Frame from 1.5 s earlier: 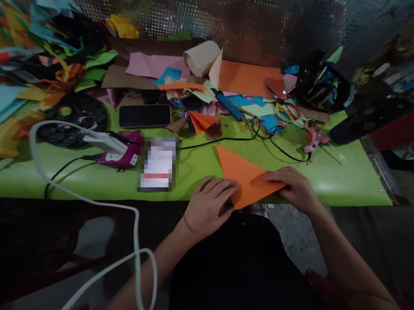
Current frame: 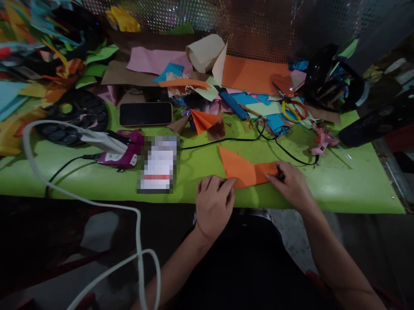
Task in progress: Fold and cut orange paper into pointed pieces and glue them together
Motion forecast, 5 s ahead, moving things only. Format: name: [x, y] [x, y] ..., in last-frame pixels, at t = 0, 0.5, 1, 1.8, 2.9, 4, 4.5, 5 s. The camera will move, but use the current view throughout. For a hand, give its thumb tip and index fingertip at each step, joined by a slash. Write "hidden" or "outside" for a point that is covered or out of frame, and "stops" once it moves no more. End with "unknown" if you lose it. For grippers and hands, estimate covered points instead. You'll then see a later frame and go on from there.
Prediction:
folded orange paper: [245, 171] [243, 168] [242, 167] [243, 172] [248, 185] [246, 163] [242, 161] [239, 161]
left hand: [229, 187]/[237, 180] [262, 208]/[266, 183] [259, 208]/[260, 181] [226, 208]/[231, 191] [230, 188]/[239, 178] [250, 192]/[260, 172] [257, 203]/[258, 177] [261, 201]/[259, 175]
right hand: [268, 173]/[272, 174] [269, 173]/[270, 173] [277, 185]/[269, 175] [272, 186]/[266, 178] [281, 199]/[272, 197] [271, 173]/[268, 155] [270, 156]/[266, 143] [239, 116]/[239, 107]

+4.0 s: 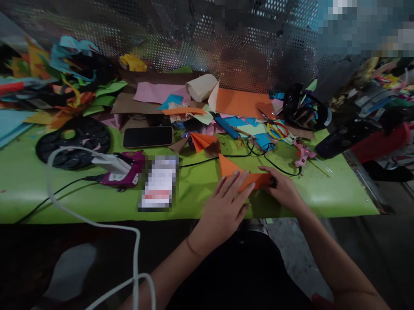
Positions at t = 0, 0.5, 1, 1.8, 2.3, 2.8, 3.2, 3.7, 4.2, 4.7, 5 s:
blue utility knife: [226, 127] [226, 127] [225, 125] [277, 155] [288, 177] [290, 189] [291, 189] [291, 190] [291, 192] [288, 196] [289, 198]
left hand: [246, 202]/[253, 183] [253, 214]/[252, 189] stops
right hand: [264, 185]/[259, 168] [261, 169]/[256, 158] [232, 136]/[231, 129] [288, 161]/[277, 159] [292, 183]/[285, 172] [295, 194]/[286, 184] [297, 194]/[288, 185] [296, 195]/[287, 185] [296, 196]/[285, 187] [293, 201]/[283, 190] [293, 203]/[283, 192]

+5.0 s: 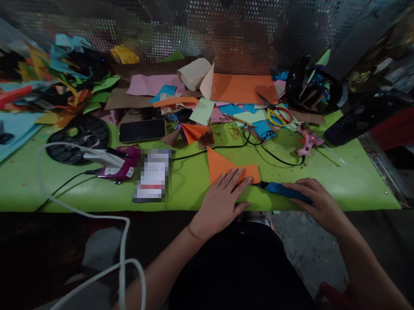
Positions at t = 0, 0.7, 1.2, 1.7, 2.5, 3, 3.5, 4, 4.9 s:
blue utility knife: [285, 191] [279, 195] [273, 195] [274, 194] [281, 191] [275, 193] [265, 195] [264, 195] [240, 208]
left hand: [249, 204]/[251, 178] [250, 203]/[250, 177] [248, 198]/[247, 174] [231, 191]/[240, 177] [236, 192]/[242, 173] [241, 196]/[244, 173] [243, 198]/[244, 173] [217, 182]/[234, 177] [222, 183]/[237, 178]
right hand: [292, 196]/[281, 184] [289, 203]/[279, 189] [280, 203]/[271, 189] [281, 203]/[272, 189] [288, 199]/[280, 185] [281, 201]/[271, 187] [273, 202]/[263, 189] [271, 203]/[261, 190] [251, 214]/[238, 202]

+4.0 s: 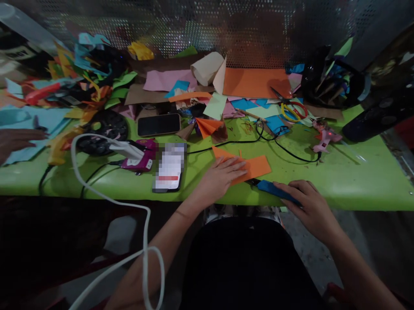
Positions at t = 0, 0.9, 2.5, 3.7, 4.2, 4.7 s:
folded orange paper: [239, 164] [238, 167] [231, 156] [241, 147] [237, 148] [231, 147]
blue utility knife: [275, 190] [251, 202] [244, 106] [244, 106] [244, 106] hidden
yellow and red scissors: [291, 108] [291, 108] [291, 108] [288, 104] [308, 116] [272, 142]
left hand: [230, 176]/[247, 172] [235, 176]/[250, 172] [229, 142]/[227, 147] [234, 120]/[232, 128] [231, 122]/[230, 126] [223, 119]/[224, 123]
right hand: [285, 197]/[275, 184] [264, 208]/[252, 195] [269, 94]/[273, 89] [284, 111]/[285, 104] [297, 115]/[303, 106] [274, 142]/[263, 143]

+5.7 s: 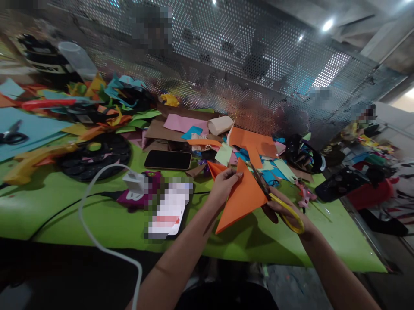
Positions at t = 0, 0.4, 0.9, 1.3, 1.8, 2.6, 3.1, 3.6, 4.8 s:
folded orange paper: [244, 196] [246, 197] [246, 198] [245, 197] [246, 198] [247, 201] [248, 202] [249, 205] [246, 196]
yellow and red scissors: [277, 203] [277, 203] [275, 203] [275, 204] [276, 206] [274, 204] [273, 204] hidden [275, 192]

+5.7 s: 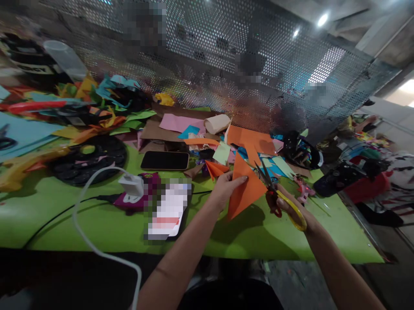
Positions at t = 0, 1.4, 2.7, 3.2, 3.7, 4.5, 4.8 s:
folded orange paper: [245, 187] [245, 188] [244, 188] [244, 186] [243, 181] [238, 177] [251, 180]
yellow and red scissors: [279, 197] [275, 201] [274, 199] [276, 188] [278, 184] [268, 156] [276, 158]
left hand: [251, 178]/[247, 176] [252, 179]/[248, 177] [251, 178]/[246, 177] [252, 177]/[246, 177] [254, 180]/[247, 178] [245, 172]/[239, 171] [253, 184]/[241, 170]
right hand: [275, 201]/[268, 195] [267, 201]/[265, 198] [266, 198]/[265, 196] [265, 192]/[268, 182] [267, 185]/[271, 176] [261, 157]/[257, 160] [263, 185]/[267, 191]

